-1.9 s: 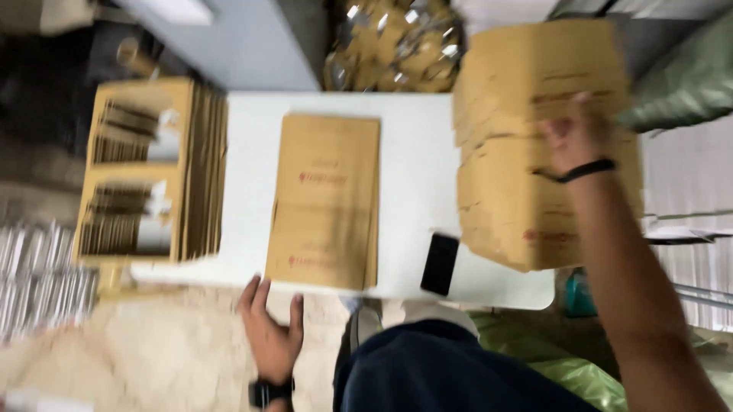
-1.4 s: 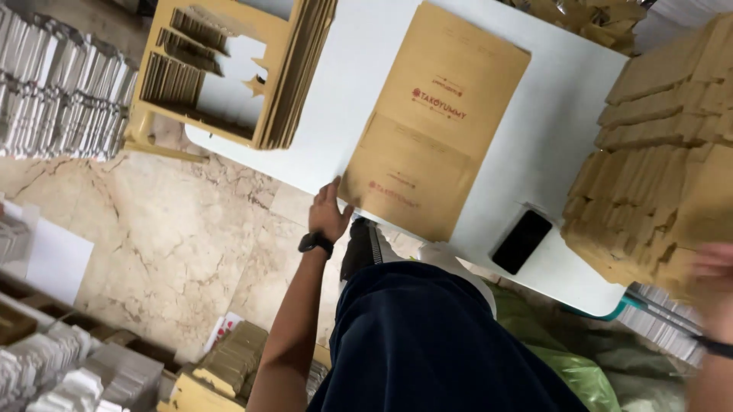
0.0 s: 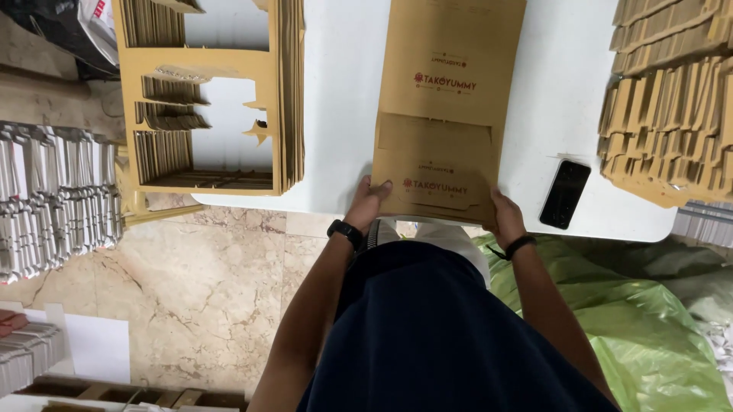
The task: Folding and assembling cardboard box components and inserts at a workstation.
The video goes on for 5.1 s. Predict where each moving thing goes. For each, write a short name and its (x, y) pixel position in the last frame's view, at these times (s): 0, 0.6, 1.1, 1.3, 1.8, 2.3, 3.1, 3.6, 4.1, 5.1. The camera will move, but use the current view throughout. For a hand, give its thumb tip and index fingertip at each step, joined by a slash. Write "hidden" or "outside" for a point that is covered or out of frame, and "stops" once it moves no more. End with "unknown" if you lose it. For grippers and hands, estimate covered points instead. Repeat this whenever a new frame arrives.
left hand: (391, 181)/(386, 180) (390, 185)/(383, 186) (394, 194)/(380, 190) (388, 191)/(376, 192) (393, 185)/(382, 195) (411, 182)/(394, 186) (396, 154)/(382, 170) (386, 154)/(374, 175) (387, 159)/(377, 177) (392, 161)/(383, 170)
right hand: (490, 186)/(493, 190) (476, 194)/(481, 193) (478, 194)/(492, 186) (409, 186)/(416, 200) (385, 188)/(398, 202) (393, 177)/(398, 189) (392, 149)/(399, 166) (394, 170)/(404, 182) (395, 178)/(399, 186) (401, 170)/(408, 176)

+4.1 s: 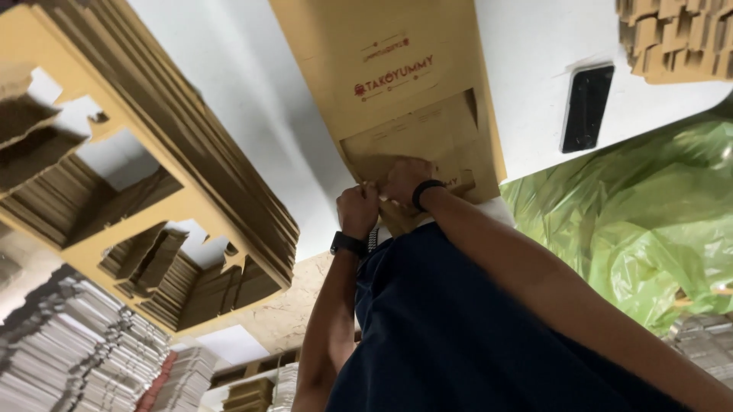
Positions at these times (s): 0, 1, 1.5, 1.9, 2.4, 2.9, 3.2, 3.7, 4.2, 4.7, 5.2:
bunch of brown TAKOYUMMY box blanks: (417, 149) (414, 149) (415, 144) (417, 164) (413, 153) (424, 172) (424, 180) (433, 183) (428, 170) (423, 177) (421, 177)
bunch of die-cut cardboard sheets: (401, 101) (396, 104) (393, 101) (391, 105) (394, 105) (404, 117) (407, 130) (411, 120) (398, 110) (400, 119) (398, 112)
left hand: (372, 186)/(371, 205) (378, 188)/(374, 198) (381, 192)/(374, 202) (400, 203)/(383, 214) (378, 206)/(362, 202) (424, 228)/(393, 216) (434, 250)/(408, 217) (403, 239)/(344, 216) (477, 140)/(416, 114) (483, 175)/(432, 132) (476, 189)/(435, 132)
right hand: (389, 198)/(397, 200) (391, 188)/(402, 190) (387, 187)/(395, 190) (392, 191)/(399, 184) (425, 168)/(437, 179) (488, 161)/(501, 153) (489, 157)/(500, 149) (479, 178)/(469, 176) (477, 176)/(480, 175) (483, 177)/(481, 180) (463, 174)/(463, 176)

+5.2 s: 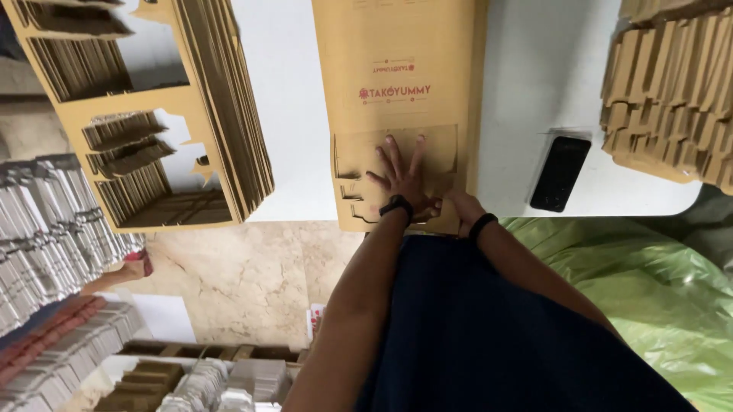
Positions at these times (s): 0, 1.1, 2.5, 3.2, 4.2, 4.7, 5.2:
bunch of brown TAKOYUMMY box blanks: (395, 175) (407, 163) (405, 161) (408, 159) (409, 160) (405, 165) (400, 156)
left hand: (441, 207)/(420, 138) (449, 190)/(410, 133) (432, 174)/(402, 130) (445, 175)/(409, 132) (438, 174)/(405, 129) (429, 208)/(418, 172) (414, 241)/(410, 217)
right hand: (435, 192)/(436, 199) (439, 177)/(458, 183) (442, 173)/(455, 184) (433, 166)/(447, 182) (454, 148)/(462, 173) (472, 154)/(463, 156) (466, 208)/(465, 206)

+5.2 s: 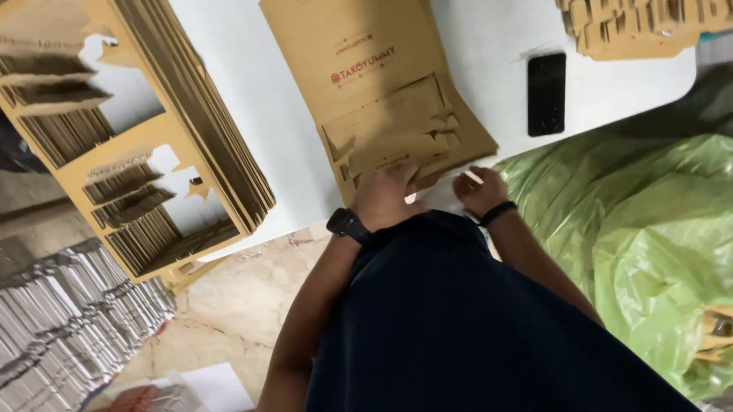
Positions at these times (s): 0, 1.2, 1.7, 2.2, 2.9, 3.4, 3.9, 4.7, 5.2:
bunch of brown TAKOYUMMY box blanks: (389, 135) outside outside outside outside outside hidden hidden hidden
bunch of die-cut cardboard sheets: (372, 92) (375, 95) (410, 74) outside (433, 46) (374, 104) (377, 104) (370, 100) (376, 98)
left hand: (426, 200)/(415, 180) (408, 191)/(414, 177) (416, 154)/(412, 152) outside (484, 58)/outside (328, 17)/(341, 7) (345, 187)/(341, 185) (348, 190)/(342, 191) (351, 191)/(346, 195)
right hand: (471, 168)/(470, 168) outside outside (701, 41)/(698, 40) (515, 121)/(507, 125) (440, 142)/(448, 133) (437, 142)/(445, 136) (417, 152)/(436, 147) (444, 153)/(468, 140)

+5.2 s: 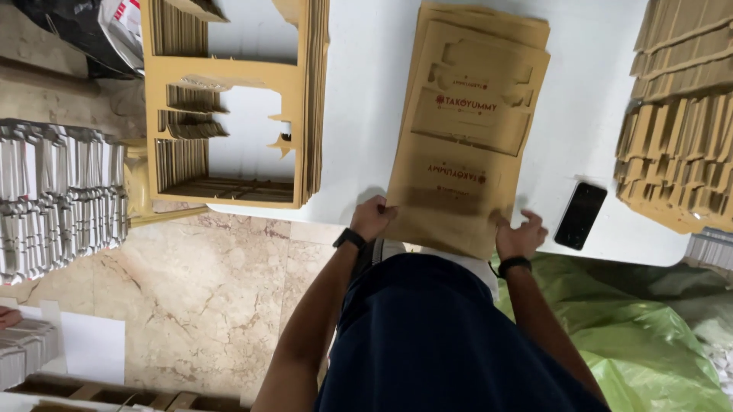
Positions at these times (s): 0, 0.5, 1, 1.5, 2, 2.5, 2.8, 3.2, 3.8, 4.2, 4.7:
left hand: (398, 208)/(388, 209) (396, 210)/(386, 208) (421, 209)/(406, 212) (398, 224)/(403, 221) (389, 233)/(406, 236) (403, 235)/(417, 240) (435, 242)/(412, 249) (454, 244)/(451, 249) (466, 245)/(461, 259) (486, 239)/(505, 184) (444, 204)/(448, 164)
right hand: (492, 216)/(514, 215) (395, 225)/(406, 234) (416, 221)/(423, 222) (399, 224)/(410, 228) (436, 238)/(453, 247) (442, 238)/(460, 245) (445, 237)/(461, 245) (442, 238)/(458, 245) (485, 220)/(488, 232) (478, 245)/(474, 254) (483, 250)/(483, 254)

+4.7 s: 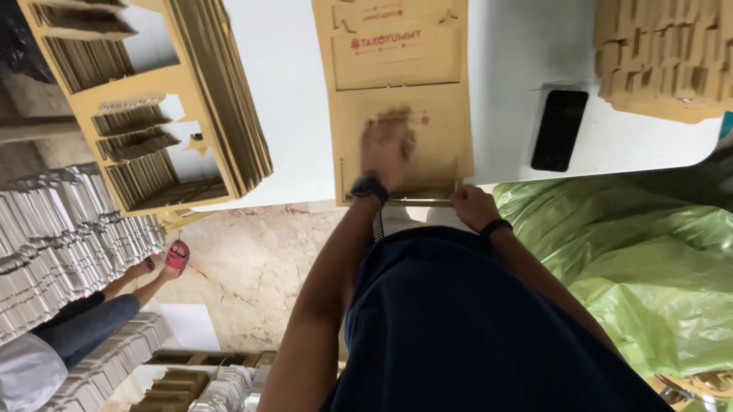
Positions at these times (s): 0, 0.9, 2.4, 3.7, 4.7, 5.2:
left hand: (404, 159)/(396, 117) (326, 127)/(323, 112) (355, 130)/(347, 134) (337, 142)/(329, 142) (337, 139)/(326, 135) (346, 127)/(341, 113)
right hand: (454, 199)/(458, 203) (436, 197)/(454, 195) (385, 149)/(390, 154) (353, 147)/(357, 159) (353, 144)/(365, 157) (360, 140)/(373, 148)

